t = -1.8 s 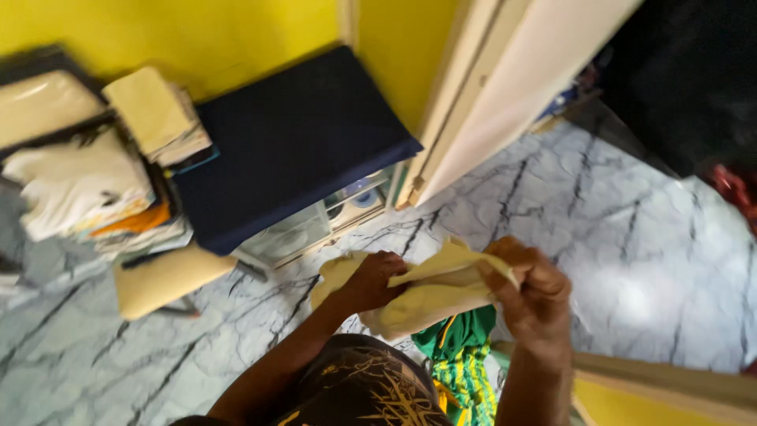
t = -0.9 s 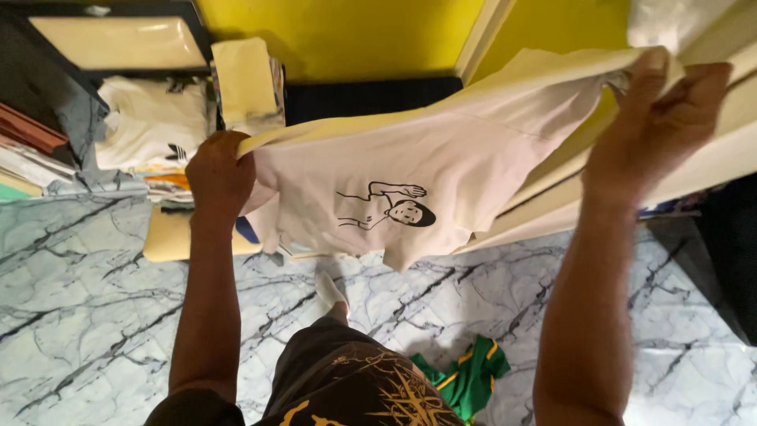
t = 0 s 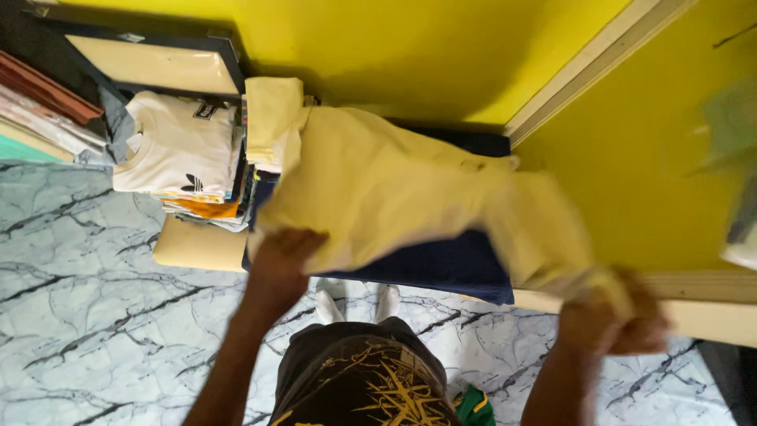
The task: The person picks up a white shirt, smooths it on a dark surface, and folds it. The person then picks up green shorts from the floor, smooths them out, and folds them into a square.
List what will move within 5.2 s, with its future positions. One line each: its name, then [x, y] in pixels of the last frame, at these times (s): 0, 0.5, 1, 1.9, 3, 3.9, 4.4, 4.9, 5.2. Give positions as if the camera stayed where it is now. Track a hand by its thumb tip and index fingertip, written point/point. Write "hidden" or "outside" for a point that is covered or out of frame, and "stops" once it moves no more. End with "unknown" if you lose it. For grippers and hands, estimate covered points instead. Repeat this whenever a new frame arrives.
white T-shirt with cartoon print: [396, 189] [390, 220] [389, 217] [406, 196] [391, 226] [417, 226] [480, 209] [413, 191] [410, 193]
left hand: [302, 262]/[323, 235] [310, 300]/[312, 272] [294, 258]/[273, 253] [388, 265]/[375, 276] [290, 224]/[283, 217] [306, 206]/[300, 193] [350, 3]/[358, 2] [361, 242]/[353, 226] [327, 280]/[327, 262]
right hand: [612, 287]/[612, 276] [471, 292]/[481, 298] [471, 268]/[478, 268] [379, 258]/[370, 240] [466, 252]/[485, 222] [516, 239]/[527, 234] [488, 225]/[503, 207] [361, 290]/[345, 270] [458, 270]/[474, 257]

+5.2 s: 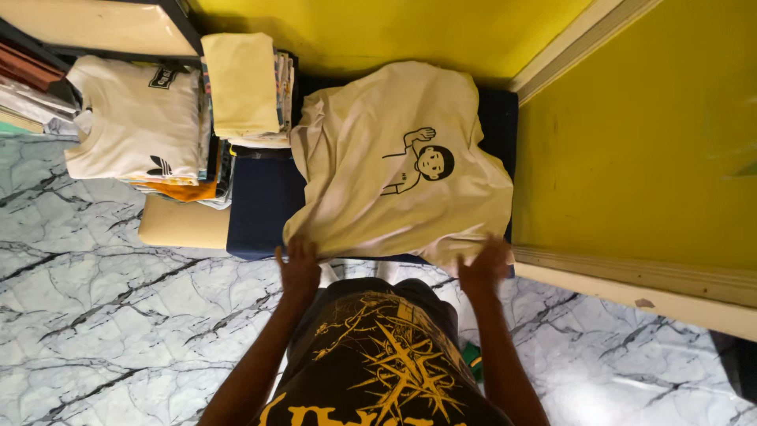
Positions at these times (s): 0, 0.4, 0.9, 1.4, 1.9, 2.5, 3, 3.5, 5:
white T-shirt with cartoon print: [402, 166] [399, 166] [384, 186] [379, 184] [381, 185] [375, 183] [388, 157] [381, 152] [390, 175]
left hand: [316, 263]/[315, 245] [290, 264]/[294, 245] [261, 275]/[264, 264] [256, 256]/[246, 243] [241, 257]/[225, 247] [270, 263]/[263, 233] [245, 189]/[247, 180] [296, 193]/[262, 194] [266, 231]/[257, 227]
right hand: [455, 250]/[472, 235] [493, 277]/[500, 267] [482, 311]/[483, 313] [505, 308]/[516, 310] [501, 315]/[499, 288] [515, 297]/[508, 282] [516, 190]/[517, 191] [475, 180]/[477, 189] [497, 223]/[500, 227]

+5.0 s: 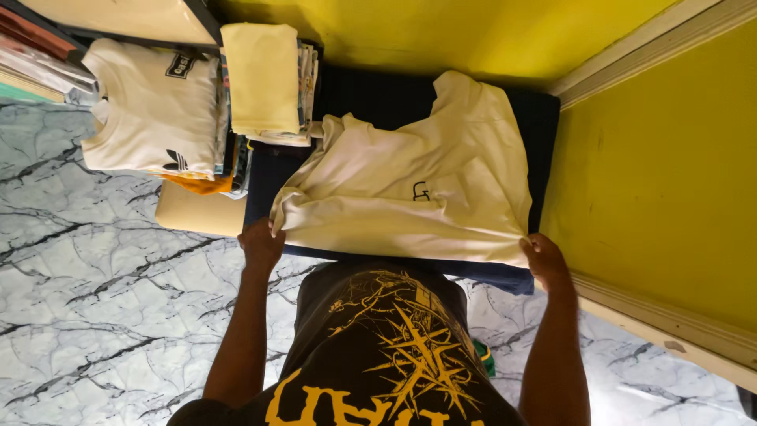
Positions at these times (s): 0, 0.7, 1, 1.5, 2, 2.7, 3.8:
white T-shirt with cartoon print: [412, 183] [419, 179] [439, 155] [412, 178] [415, 185] [410, 185] [402, 185]
left hand: [281, 233]/[273, 228] [283, 178]/[278, 178] [278, 133]/[273, 111] [225, 202]/[230, 179] [271, 229]/[274, 220] [261, 231]/[272, 223] [224, 210]/[202, 206]
right hand: [522, 241]/[524, 245] [574, 207]/[568, 210] [635, 155]/[627, 164] [574, 234]/[569, 235] [512, 262]/[519, 259] stops

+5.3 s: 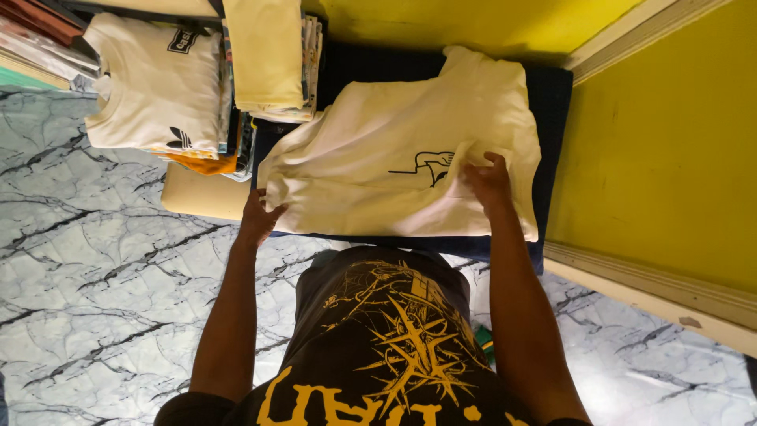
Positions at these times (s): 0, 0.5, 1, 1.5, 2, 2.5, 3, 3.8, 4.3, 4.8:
white T-shirt with cartoon print: [408, 160] [412, 159] [411, 161] [411, 162] [409, 161] [408, 157] [414, 155] [408, 166] [400, 161] [384, 171]
left hand: [286, 206]/[269, 195] [277, 214]/[270, 217] [274, 223]/[264, 220] [270, 224]/[256, 221] [398, 190]/[386, 172] [443, 180]/[441, 174] [438, 203]/[447, 197] [291, 147]/[278, 133] [308, 134]/[293, 127] [290, 137]/[286, 140]
right hand: [465, 167]/[484, 156] [508, 232]/[526, 222] [517, 248]/[530, 242] [515, 243]/[524, 246] [502, 177]/[520, 164] [513, 160]/[521, 159] [516, 230]/[511, 216] [516, 129]/[527, 119] [498, 63]/[520, 63] [483, 154]/[491, 135]

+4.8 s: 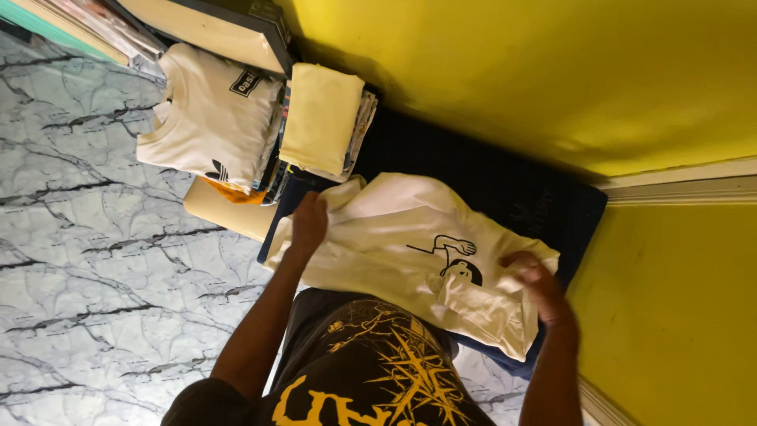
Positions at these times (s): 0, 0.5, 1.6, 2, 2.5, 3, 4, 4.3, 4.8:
white T-shirt with cartoon print: [408, 254] [414, 257] [411, 266] [411, 271] [415, 270] [421, 268] [418, 264] [415, 264] [412, 261]
left hand: [326, 198]/[321, 197] [369, 198]/[353, 187] [316, 190]/[312, 186] [287, 202]/[296, 202] [300, 229]/[288, 230] [340, 214]/[310, 209] [322, 186]/[291, 175] [321, 191]/[306, 188] [298, 177]/[301, 188]
right hand: [508, 268]/[519, 246] [460, 269]/[473, 262] [529, 298]/[526, 297] [523, 335]/[522, 325] [463, 349]/[471, 336] [535, 257]/[547, 268] [540, 247]/[551, 255] [544, 249]/[549, 258] [555, 244]/[550, 254]

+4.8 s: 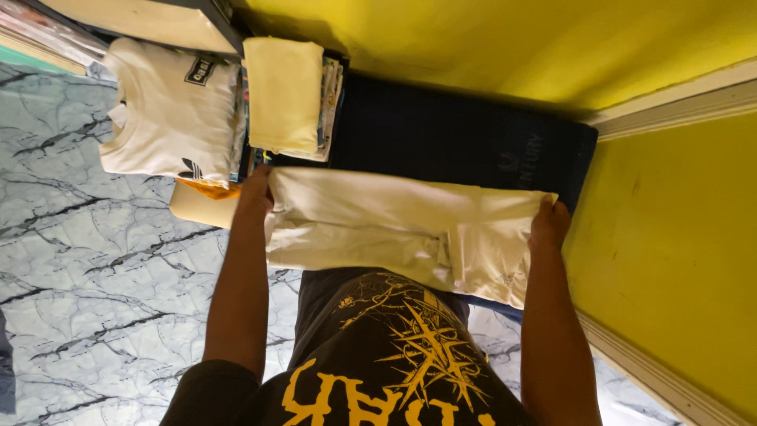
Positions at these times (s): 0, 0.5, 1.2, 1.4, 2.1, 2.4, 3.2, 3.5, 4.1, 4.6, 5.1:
white T-shirt with cartoon print: [405, 231] [409, 229] [416, 230] [422, 236] [419, 234] [415, 229] [415, 231] [410, 228] stops
left hand: [275, 163]/[280, 173] [320, 216]/[311, 196] [310, 206]/[305, 203] [319, 216]/[317, 207] [308, 211]/[308, 202] [306, 207]/[306, 203] [402, 249]/[406, 229] [386, 233]/[386, 221] [387, 243]/[386, 233] [386, 237]/[383, 226] [312, 227]/[306, 217]
right hand: [547, 192]/[543, 203] [520, 253]/[536, 259] [505, 288]/[501, 291] [497, 291]/[497, 290] [529, 288]/[541, 283] [501, 277]/[519, 283] [530, 294]/[544, 286] [518, 280]/[528, 278] [514, 267]/[526, 256] [526, 257]/[528, 254] [506, 280]/[518, 287]

